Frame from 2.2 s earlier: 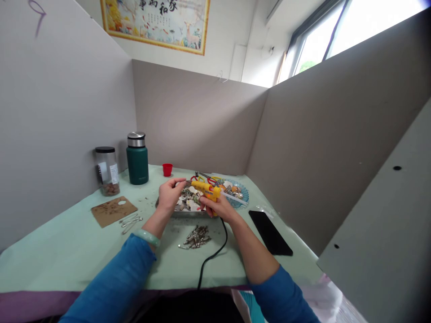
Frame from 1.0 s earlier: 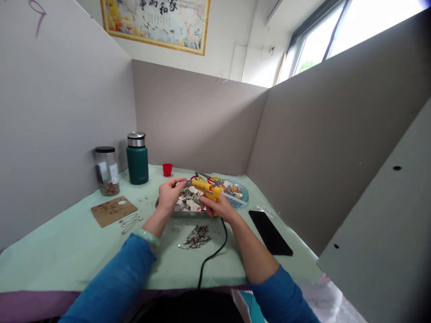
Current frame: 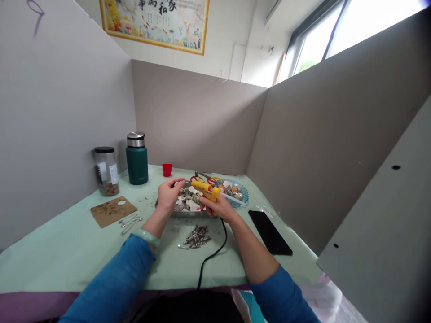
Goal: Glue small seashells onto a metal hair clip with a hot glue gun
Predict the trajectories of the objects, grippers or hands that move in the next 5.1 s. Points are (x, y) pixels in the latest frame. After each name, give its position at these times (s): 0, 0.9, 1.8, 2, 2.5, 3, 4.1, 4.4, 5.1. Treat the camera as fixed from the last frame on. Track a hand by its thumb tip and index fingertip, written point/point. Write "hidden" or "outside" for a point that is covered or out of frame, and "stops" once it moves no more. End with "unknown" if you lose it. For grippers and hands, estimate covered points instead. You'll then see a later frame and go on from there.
yellow hot glue gun: (209, 191) (209, 191) (209, 191) (208, 191) (208, 191) (208, 191) (199, 203) stops
metal hair clip with small shell: (186, 181) (186, 181) (187, 181) (186, 181) (187, 181) (185, 180) (197, 184) (200, 184) (199, 188)
left hand: (186, 181)/(185, 179) (187, 182)/(185, 180) (187, 182)/(185, 180) (186, 182)/(185, 180) (187, 182)/(185, 181) (186, 181)/(184, 179) (196, 186)/(196, 184) (193, 185)/(198, 182) (201, 192)/(198, 187)
right hand: (200, 198)/(202, 207) (200, 199)/(202, 207) (201, 198)/(202, 208) (201, 199)/(202, 208) (200, 199)/(202, 209) (201, 199)/(203, 206) (201, 186)/(200, 186) (205, 186)/(204, 187) (204, 191)/(202, 192)

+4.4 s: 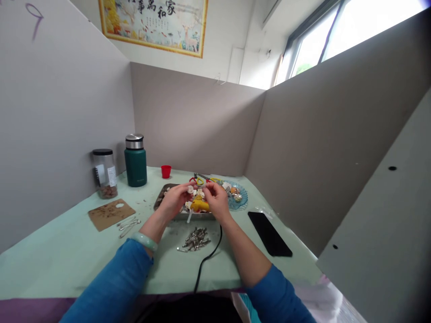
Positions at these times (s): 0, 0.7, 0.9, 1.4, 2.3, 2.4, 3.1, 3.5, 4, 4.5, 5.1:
left hand: (192, 187)/(197, 184) (200, 194)/(197, 189) (201, 195)/(197, 190) (201, 196)/(198, 191) (200, 196)/(199, 191) (200, 196)/(198, 192) (197, 190)/(197, 186) stops
right hand: (204, 188)/(203, 189) (203, 193)/(201, 194) (202, 193)/(201, 194) (202, 193)/(201, 194) (202, 192)/(201, 195) (202, 193)/(201, 195) (202, 194)/(203, 190) (201, 196)/(201, 191) stops

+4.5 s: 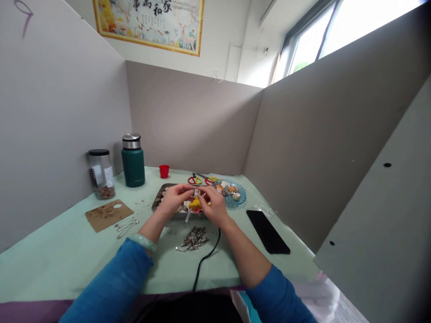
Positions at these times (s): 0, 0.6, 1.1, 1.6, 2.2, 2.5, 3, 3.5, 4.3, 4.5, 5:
right hand: (201, 196)/(196, 190) (198, 197)/(196, 190) (198, 198)/(198, 191) (197, 198)/(198, 192) (201, 194)/(198, 191) (199, 195)/(197, 190) (203, 191)/(201, 192) (202, 193)/(202, 197) (203, 194)/(203, 195) (203, 194)/(202, 195) (205, 193)/(205, 193)

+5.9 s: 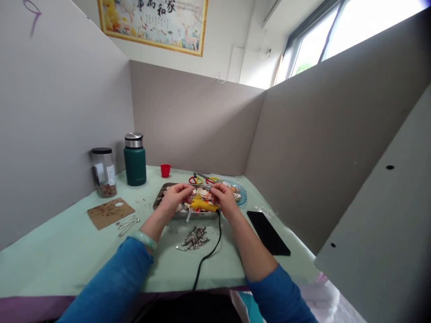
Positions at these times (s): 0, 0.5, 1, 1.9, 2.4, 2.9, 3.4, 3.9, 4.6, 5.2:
left hand: (195, 188)/(194, 191) (186, 187)/(184, 192) (196, 187)/(192, 190) (200, 194)/(200, 188) (202, 195)/(201, 190) (201, 194)/(200, 188) (201, 195)/(197, 193) (201, 195)/(198, 194) (201, 193)/(196, 191) (200, 193)/(197, 190)
right hand: (211, 189)/(212, 189) (211, 189)/(212, 189) (214, 187)/(215, 187) (207, 192)/(208, 194) (205, 192)/(205, 195) (204, 192)/(203, 195) (205, 191)/(204, 195) (204, 192)/(205, 192) (204, 193)/(205, 191) (206, 191)/(207, 189)

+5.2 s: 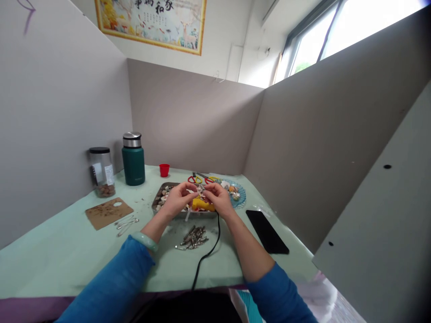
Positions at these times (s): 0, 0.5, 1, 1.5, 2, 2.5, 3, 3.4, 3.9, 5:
yellow hot glue gun: (199, 204) (199, 204) (199, 204) (199, 204) (199, 204) (198, 204) (199, 203) (199, 203) (207, 187) hidden
metal hair clip with small shell: (201, 189) (226, 189) (226, 193) (225, 193) hidden hidden hidden hidden hidden hidden
left hand: (199, 193)/(196, 190) (195, 190)/(192, 190) (192, 187)/(191, 187) (193, 189)/(190, 187) (190, 188)/(186, 185) (188, 187)/(184, 183) (189, 187)/(187, 183) (188, 188)/(186, 185) (188, 194)/(187, 193) (188, 202)/(195, 197)
right hand: (205, 190)/(206, 189) (229, 192)/(229, 190) (227, 195)/(227, 194) (227, 195)/(226, 194) (229, 190)/(227, 191) (201, 209)/(204, 203) (202, 207)/(204, 204) (202, 209)/(203, 203) (211, 191)/(207, 186) unknown

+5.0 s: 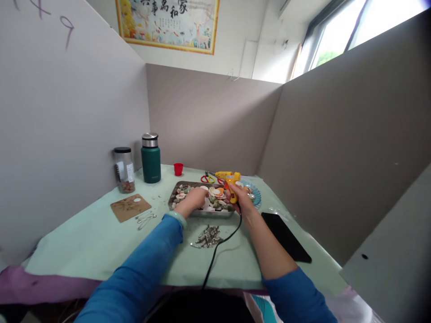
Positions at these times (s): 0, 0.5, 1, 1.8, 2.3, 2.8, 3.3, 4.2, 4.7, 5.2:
yellow hot glue gun: hidden (229, 180) (226, 180) (214, 201) stops
plain metal hair clip: hidden (154, 216) (154, 215) (206, 187) (213, 189) (219, 187) (218, 189) (219, 186) (216, 188) (212, 188)
round white seashell: hidden hidden hidden hidden hidden hidden hidden (207, 188) (196, 183) (201, 185)
left hand: (201, 201)/(209, 197) (148, 217)/(148, 217) (156, 208)/(156, 211) (208, 187)/(205, 190) (214, 191)/(211, 193) (202, 200)/(202, 199) (202, 197)/(201, 194) (212, 191)/(211, 185) (198, 178)/(196, 182) (205, 189)/(202, 183)

